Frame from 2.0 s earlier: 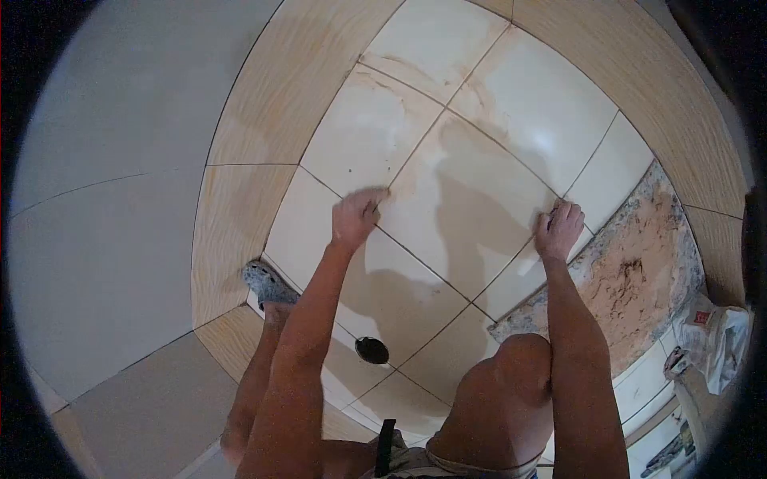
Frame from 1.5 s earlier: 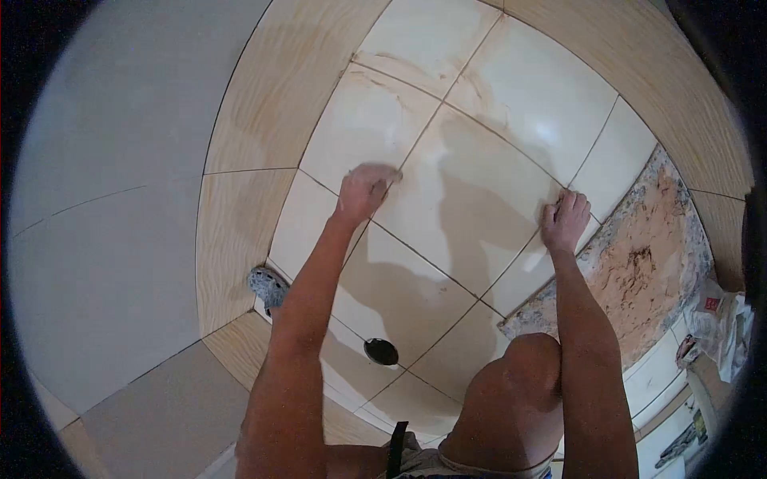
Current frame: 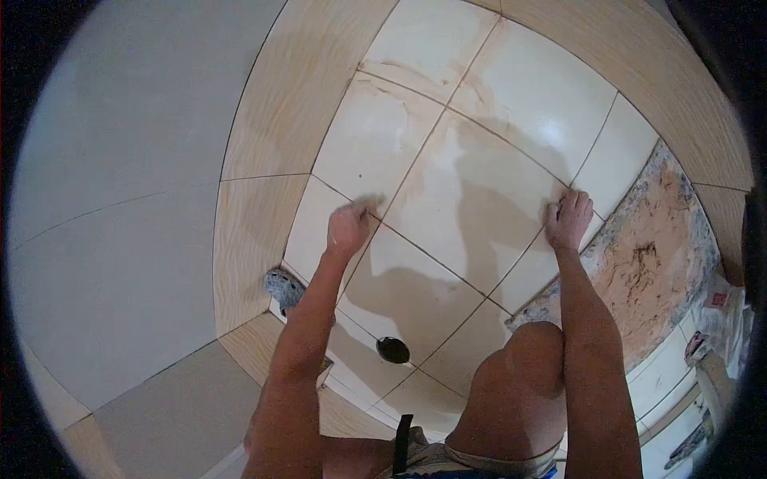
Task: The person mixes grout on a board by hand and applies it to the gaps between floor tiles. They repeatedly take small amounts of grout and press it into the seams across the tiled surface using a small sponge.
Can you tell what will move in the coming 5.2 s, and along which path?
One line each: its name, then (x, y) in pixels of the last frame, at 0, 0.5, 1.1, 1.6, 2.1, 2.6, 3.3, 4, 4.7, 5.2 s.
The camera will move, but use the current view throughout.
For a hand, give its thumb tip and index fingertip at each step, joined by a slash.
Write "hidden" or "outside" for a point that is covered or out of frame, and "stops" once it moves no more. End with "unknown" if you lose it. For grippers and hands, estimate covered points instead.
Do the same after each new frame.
small grout-stained sponge: (368, 204) (353, 198) (393, 209) (390, 211) (596, 212) (650, 272) (465, 225) (319, 184) (311, 187) (336, 183)
left hand: (371, 213)/(376, 201) (359, 205)/(353, 198) (387, 218)/(388, 205) (389, 225)/(393, 209) (586, 218)/(600, 206) (638, 283)/(640, 282) (461, 230)/(467, 217) (321, 190)/(319, 181) (312, 191)/(313, 184) (343, 185)/(340, 191)

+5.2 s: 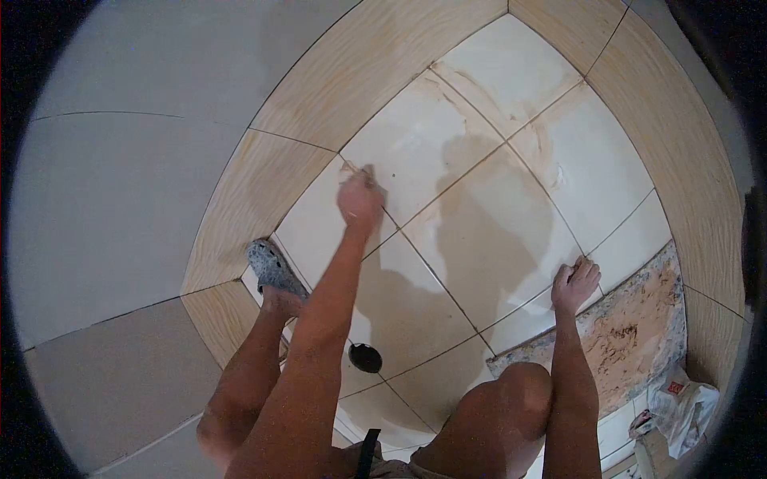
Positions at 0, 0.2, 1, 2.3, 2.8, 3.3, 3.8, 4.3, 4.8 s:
small grout-stained sponge: (368, 175) (363, 179) (393, 207) (399, 222) (382, 215) (407, 234) (407, 247) (410, 238) (411, 229)
left hand: (375, 180)/(368, 184) (362, 179)/(358, 184) (394, 207)/(388, 205) (399, 228)/(396, 229) (392, 224)/(387, 217) (402, 240)/(404, 230) (395, 257)/(405, 248) (399, 247)/(407, 236) (399, 236)/(410, 224)

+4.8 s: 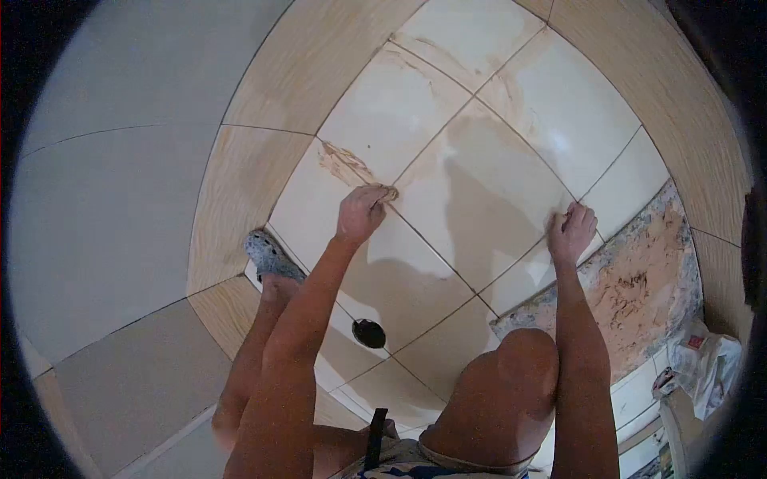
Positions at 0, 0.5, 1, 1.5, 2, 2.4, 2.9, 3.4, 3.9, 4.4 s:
small grout-stained sponge: (389, 194) (387, 190) (387, 201) (406, 226) (379, 200) (365, 189) (386, 196) (385, 206) (369, 202) (352, 201)
left hand: (380, 203)/(388, 190) (379, 202)/(386, 187) (380, 217)/(388, 204) (403, 237)/(407, 230) (378, 212)/(380, 199) (361, 204)/(364, 192) (377, 208)/(377, 198) (381, 213)/(386, 202) (366, 209)/(370, 198) (360, 216)/(366, 208)

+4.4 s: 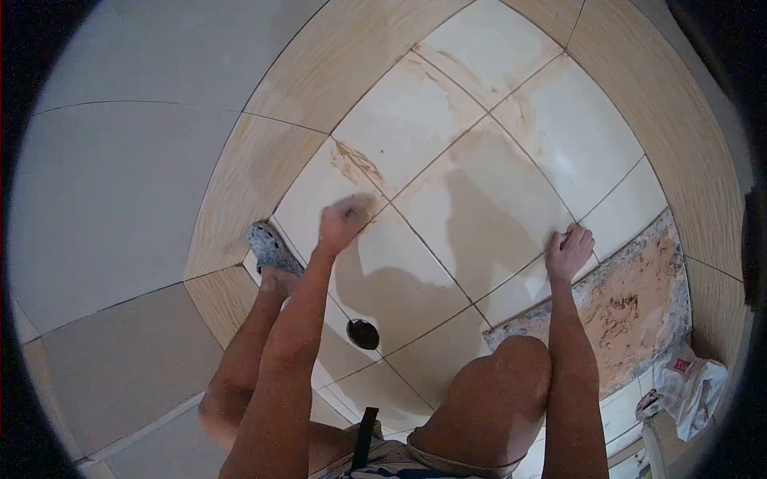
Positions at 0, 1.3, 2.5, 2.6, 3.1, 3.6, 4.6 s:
small grout-stained sponge: (362, 202) (338, 157) (227, 227) (172, 279) (266, 238) (387, 233) (404, 228)
left hand: (368, 218)/(375, 211) (342, 167)/(343, 158) (222, 238)/(227, 222) (164, 291)/(168, 273) (260, 244)/(265, 231) (378, 235)/(392, 233) (392, 237)/(406, 230)
right hand: (562, 235)/(571, 230) (562, 234)/(572, 228) (561, 235)/(572, 229) (561, 238)/(571, 231) (560, 241)/(569, 234) (576, 267)/(585, 257) (452, 344)/(463, 339)

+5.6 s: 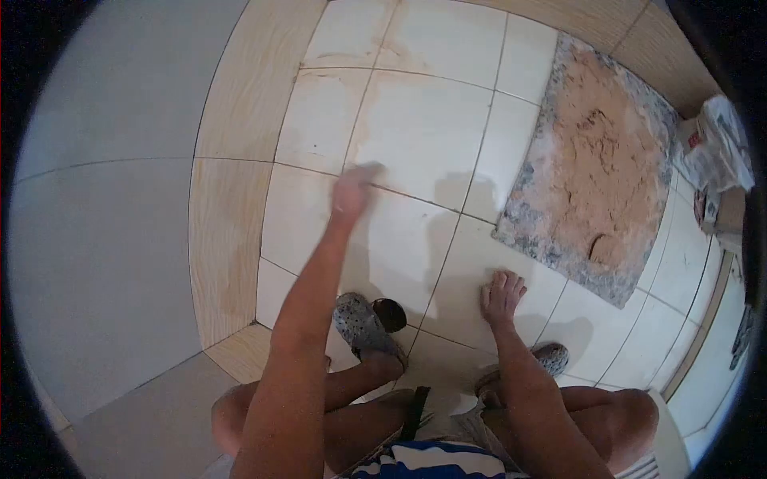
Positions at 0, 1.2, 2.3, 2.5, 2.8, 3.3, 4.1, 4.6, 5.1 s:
small grout-stained sponge: (373, 171) (409, 208) (430, 212) (413, 186) (409, 172) (435, 201) (447, 217) (444, 190) (462, 226)
left hand: (366, 182)/(377, 171) (396, 216)/(411, 207) (417, 219)/(432, 210) (408, 199)/(417, 188) (408, 191)/(418, 183) (427, 210)/(431, 204) (437, 225)/(446, 220) (437, 204)/(447, 202) (446, 226)/(460, 221)

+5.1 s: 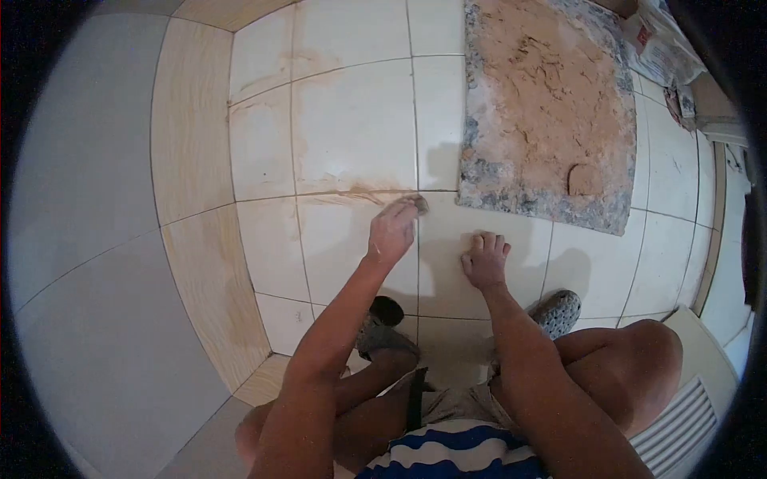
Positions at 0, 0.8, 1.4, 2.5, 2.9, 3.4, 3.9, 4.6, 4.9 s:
small grout-stained sponge: (418, 205) (339, 183) (325, 184) (404, 215) (275, 238) (304, 191) (224, 141) (241, 198) (255, 183)
left hand: (403, 210)/(415, 201) (336, 196)/(341, 180) (329, 197)/(329, 179) (392, 220)/(407, 212) (277, 232)/(277, 237) (308, 198)/(304, 193) (224, 147)/(220, 143) (241, 197)/(242, 198) (260, 185)/(252, 176)
right hand: (465, 257)/(474, 238) (467, 253)/(475, 238) (468, 256)/(476, 237) (468, 256)/(475, 239) (468, 256)/(476, 239) (468, 257)/(476, 237) (461, 253)/(469, 235) (468, 238)/(471, 222) (490, 257)/(491, 244)

